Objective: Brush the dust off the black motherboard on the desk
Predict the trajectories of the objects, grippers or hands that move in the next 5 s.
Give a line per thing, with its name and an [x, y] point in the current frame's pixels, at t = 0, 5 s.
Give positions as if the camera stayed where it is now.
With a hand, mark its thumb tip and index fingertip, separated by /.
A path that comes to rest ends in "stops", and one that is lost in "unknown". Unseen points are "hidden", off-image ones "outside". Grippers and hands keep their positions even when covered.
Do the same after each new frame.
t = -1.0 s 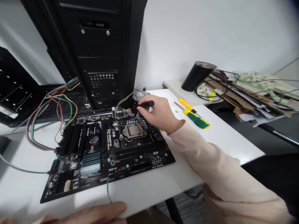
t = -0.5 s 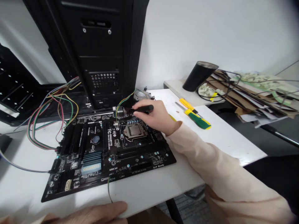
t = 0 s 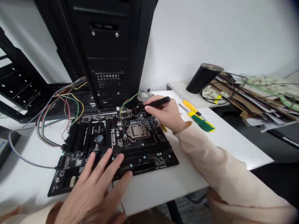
black dusting brush: [152, 104] [180, 107]
right hand: [143, 108]/[143, 106] [171, 109]/[172, 109]

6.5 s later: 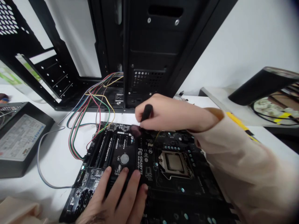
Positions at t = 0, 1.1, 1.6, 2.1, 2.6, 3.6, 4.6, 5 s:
black dusting brush: [144, 117] [133, 114] [125, 118] [126, 119] [127, 123] [136, 111] [129, 129] [137, 129]
left hand: [132, 207]/[143, 189] [134, 205]/[144, 189] [136, 204]/[145, 190] [137, 203]/[143, 190] [137, 201]/[144, 189] [134, 206]/[142, 188] [134, 207]/[142, 187] [135, 208]/[143, 189]
right hand: [148, 119]/[145, 124] [127, 119]/[125, 121] [120, 122]/[115, 123] [120, 122]/[113, 122] [124, 124]/[122, 127] [123, 114]/[130, 117] [124, 132]/[132, 134] [128, 129]/[140, 133]

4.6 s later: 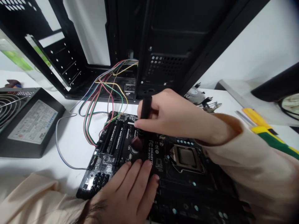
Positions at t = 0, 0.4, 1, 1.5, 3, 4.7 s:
black dusting brush: [143, 119] [152, 119] [158, 102] [167, 98] [169, 97] hidden
black motherboard: [155, 164] [155, 164] [154, 164] [153, 164] [154, 164] [154, 152]
left hand: [145, 194]/[153, 177] [146, 195]/[153, 178] [146, 196]/[153, 178] [142, 200]/[153, 178] [149, 212]/[153, 199] outside
right hand: [137, 122]/[146, 125] [142, 119]/[156, 123] [150, 106]/[157, 111] [158, 104]/[164, 109] [160, 106]/[166, 110] unknown

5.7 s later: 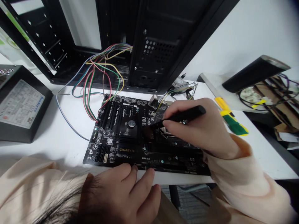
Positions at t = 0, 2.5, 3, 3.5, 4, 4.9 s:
black dusting brush: [173, 120] [143, 170] [122, 159] [118, 140] [126, 143] [129, 139]
left hand: [150, 194]/[157, 187] [158, 204]/[151, 175] [161, 201]/[149, 179] [149, 202]/[148, 179] [148, 203]/[151, 186] [147, 206]/[153, 190]
right hand: [167, 122]/[168, 126] [120, 168]/[131, 174] [109, 162]/[106, 163] [106, 147]/[119, 146] [106, 155]/[117, 155] [116, 143]/[120, 154]

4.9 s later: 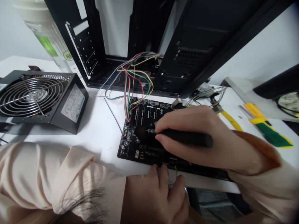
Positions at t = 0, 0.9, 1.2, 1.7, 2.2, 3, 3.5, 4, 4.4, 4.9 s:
black dusting brush: [173, 136] [164, 127] [172, 123] [186, 107] [197, 138] [174, 155] [203, 136] [191, 149] [188, 146] [184, 136]
left hand: [179, 204]/[184, 190] [179, 207]/[185, 193] [185, 207]/[185, 188] [184, 191]/[181, 179] [184, 195]/[182, 189] [185, 197]/[184, 188] [180, 203]/[195, 191] [171, 197]/[174, 187] [174, 189]/[183, 182] [176, 191]/[183, 181]
right hand: [160, 139]/[163, 149] [156, 134]/[156, 141] [166, 119]/[168, 121] [191, 91]/[182, 101] [183, 141]/[186, 142] [180, 164]/[168, 156] [189, 137]/[190, 134] [180, 151]/[183, 150] [180, 146]/[180, 143] [183, 128]/[180, 128]

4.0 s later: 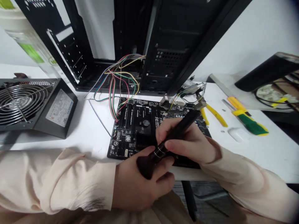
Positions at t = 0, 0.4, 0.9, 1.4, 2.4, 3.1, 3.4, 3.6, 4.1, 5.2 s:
black dusting brush: [169, 142] [167, 140] [164, 131] [168, 124] [162, 117] [168, 125] [166, 133] [171, 120] [172, 114] [168, 116]
left hand: [161, 190]/[164, 180] [162, 182]/[170, 174] [164, 184]/[171, 174] [166, 184]/[172, 175] stops
right hand: [159, 145]/[164, 144] [159, 140]/[162, 137] [161, 124]/[162, 124] [164, 128]/[158, 122] [170, 108]/[164, 112] [162, 124]/[156, 123] [158, 134]/[154, 133] [178, 120]/[156, 113] [168, 116]/[163, 109] [166, 121]/[161, 113]

